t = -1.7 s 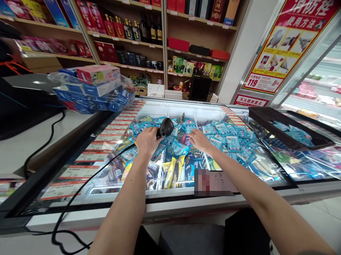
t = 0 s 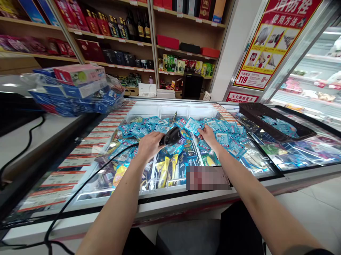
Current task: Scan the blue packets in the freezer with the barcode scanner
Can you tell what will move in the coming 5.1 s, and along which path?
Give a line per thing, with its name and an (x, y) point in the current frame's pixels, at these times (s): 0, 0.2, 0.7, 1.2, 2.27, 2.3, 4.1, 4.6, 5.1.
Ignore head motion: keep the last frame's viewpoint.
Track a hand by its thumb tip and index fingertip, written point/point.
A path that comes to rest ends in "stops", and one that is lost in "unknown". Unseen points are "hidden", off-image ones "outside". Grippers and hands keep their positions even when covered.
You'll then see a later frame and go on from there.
black corded barcode scanner: (172, 137) (172, 137) (172, 137) (171, 136) (170, 137) (171, 137) (163, 135) (165, 136) (166, 137)
small blue packet: (193, 127) (193, 127) (193, 127) (193, 126) (217, 119) (217, 119) (216, 124) (216, 124) hidden
left hand: (164, 144)/(165, 138) (164, 144)/(165, 138) (165, 144)/(165, 137) (164, 143)/(164, 137) (163, 144)/(164, 137) (164, 144)/(165, 137) (157, 144)/(157, 136) stops
right hand: (198, 129)/(199, 130) (198, 129)/(199, 129) (197, 128)/(199, 129) (198, 128)/(201, 129) (221, 122)/(222, 120) (221, 122)/(222, 120) unknown

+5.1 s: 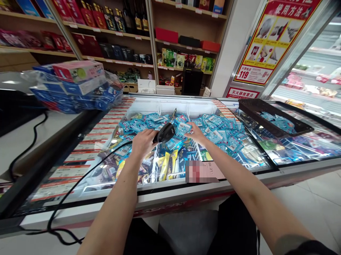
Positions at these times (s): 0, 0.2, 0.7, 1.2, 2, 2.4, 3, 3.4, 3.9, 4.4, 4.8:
black corded barcode scanner: (165, 133) (168, 135) (173, 138) (174, 138) (173, 139) (173, 139) (169, 137) (167, 136) (150, 139) (145, 138) (156, 141)
small blue packet: (184, 129) (189, 127) (188, 130) (189, 130) (193, 127) (191, 127) (200, 129) (201, 127) hidden hidden hidden
small blue packet: hidden hidden hidden hidden hidden hidden hidden hidden hidden (169, 143) (177, 135)
left hand: (158, 141)/(159, 134) (160, 142)/(161, 135) (167, 144)/(167, 137) (167, 144)/(167, 138) (167, 145)/(167, 138) (166, 145)/(166, 139) (161, 144)/(162, 137) (159, 144)/(160, 137) (143, 146)/(144, 139) (138, 147)/(138, 139) (148, 149)/(149, 141)
right hand: (185, 135)/(186, 124) (191, 131)/(193, 120) (192, 129)/(190, 124) (193, 129)/(190, 124) (200, 127)/(198, 121) (199, 126)/(195, 120) (206, 127)/(203, 122) (196, 135)/(194, 132) (185, 136)/(181, 131) (169, 143)/(167, 140) (175, 135)/(185, 131)

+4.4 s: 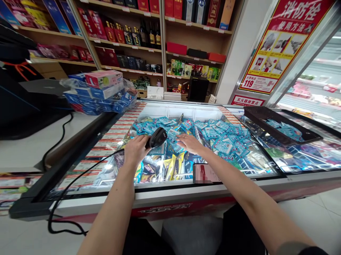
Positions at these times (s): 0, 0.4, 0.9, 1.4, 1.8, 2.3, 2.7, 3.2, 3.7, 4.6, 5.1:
black corded barcode scanner: (157, 138) (166, 141) (168, 142) (185, 137) (184, 140) (186, 140) (186, 141) (186, 141) (183, 143) (177, 146) (144, 151)
small blue packet: (178, 144) (185, 137) (192, 131) (203, 131) (203, 130) (204, 131) (203, 131) (204, 131) (206, 130) (207, 133) hidden
left hand: (150, 146)/(151, 138) (159, 148)/(160, 141) (161, 148)/(162, 141) (178, 144)/(179, 138) (178, 146)/(178, 139) (178, 147)/(180, 140) (179, 147)/(180, 140) (178, 146)/(180, 140) (174, 147)/(176, 141) (168, 152)/(170, 145) (134, 159)/(137, 150)
right hand: (178, 144)/(176, 141) (183, 137)/(192, 134) (195, 135)/(197, 132) (209, 132)/(208, 129) (211, 132)/(210, 128) (211, 132)/(210, 128) (211, 132)/(209, 128) (211, 132)/(209, 128) (213, 129)/(210, 125) (209, 137)/(212, 132) (190, 142)/(188, 139)

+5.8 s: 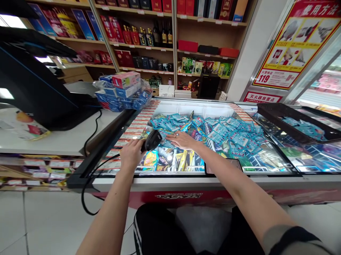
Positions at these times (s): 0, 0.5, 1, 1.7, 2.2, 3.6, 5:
black corded barcode scanner: (152, 141) (164, 141) (184, 136) (186, 131) stops
small blue packet: hidden (188, 139) (202, 132) (204, 126) (203, 125) hidden hidden
small blue packet: hidden hidden (200, 140) (200, 140) (200, 140) (201, 137) (210, 125)
left hand: (146, 149)/(145, 142) (157, 149)/(158, 142) (177, 142)/(178, 136) (180, 138)/(181, 132) (181, 139)/(182, 133) stops

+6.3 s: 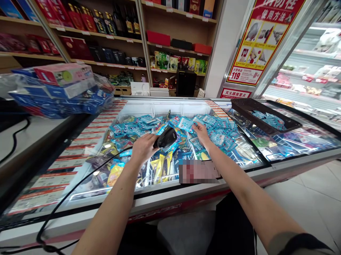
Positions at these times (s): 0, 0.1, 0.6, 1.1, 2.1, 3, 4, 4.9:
black corded barcode scanner: (166, 138) (166, 138) (166, 139) (167, 139) (161, 136) (123, 134) (124, 134) (144, 139)
small blue packet: (186, 125) (186, 125) (186, 126) (186, 126) (203, 121) hidden hidden hidden
small blue packet: hidden hidden hidden hidden hidden hidden (141, 126) (166, 127)
left hand: (158, 145)/(159, 138) (158, 145)/(159, 138) (158, 145)/(159, 139) (160, 146)/(160, 140) (154, 144)/(155, 137) (118, 143)/(115, 136) (118, 142)/(117, 135) (134, 147)/(137, 139)
right hand: (193, 125)/(192, 123) (193, 125)/(192, 122) (192, 126)/(192, 122) (191, 126)/(191, 123) (208, 119)/(208, 116) (167, 129)/(167, 123) (145, 128)/(142, 122) (166, 131)/(167, 128)

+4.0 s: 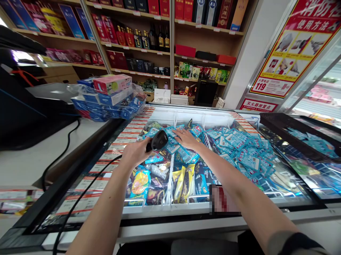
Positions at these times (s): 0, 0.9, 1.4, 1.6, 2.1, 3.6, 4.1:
black corded barcode scanner: (158, 142) (176, 149) (179, 149) (186, 149) (203, 150) (200, 153) (194, 148)
small blue packet: (172, 135) (197, 139) (207, 142) (213, 141) (221, 139) (223, 136) (238, 137)
left hand: (152, 150)/(151, 142) (167, 157)/(170, 149) (170, 158)/(172, 149) (177, 157)/(179, 150) (196, 157)/(196, 150) (191, 159)/(193, 151) (186, 156)/(187, 148)
right hand: (175, 137)/(172, 131) (198, 143)/(197, 140) (209, 135)/(212, 139) (217, 138)/(219, 137) (225, 143)/(225, 139) (227, 139)/(229, 131) (243, 138)/(246, 131)

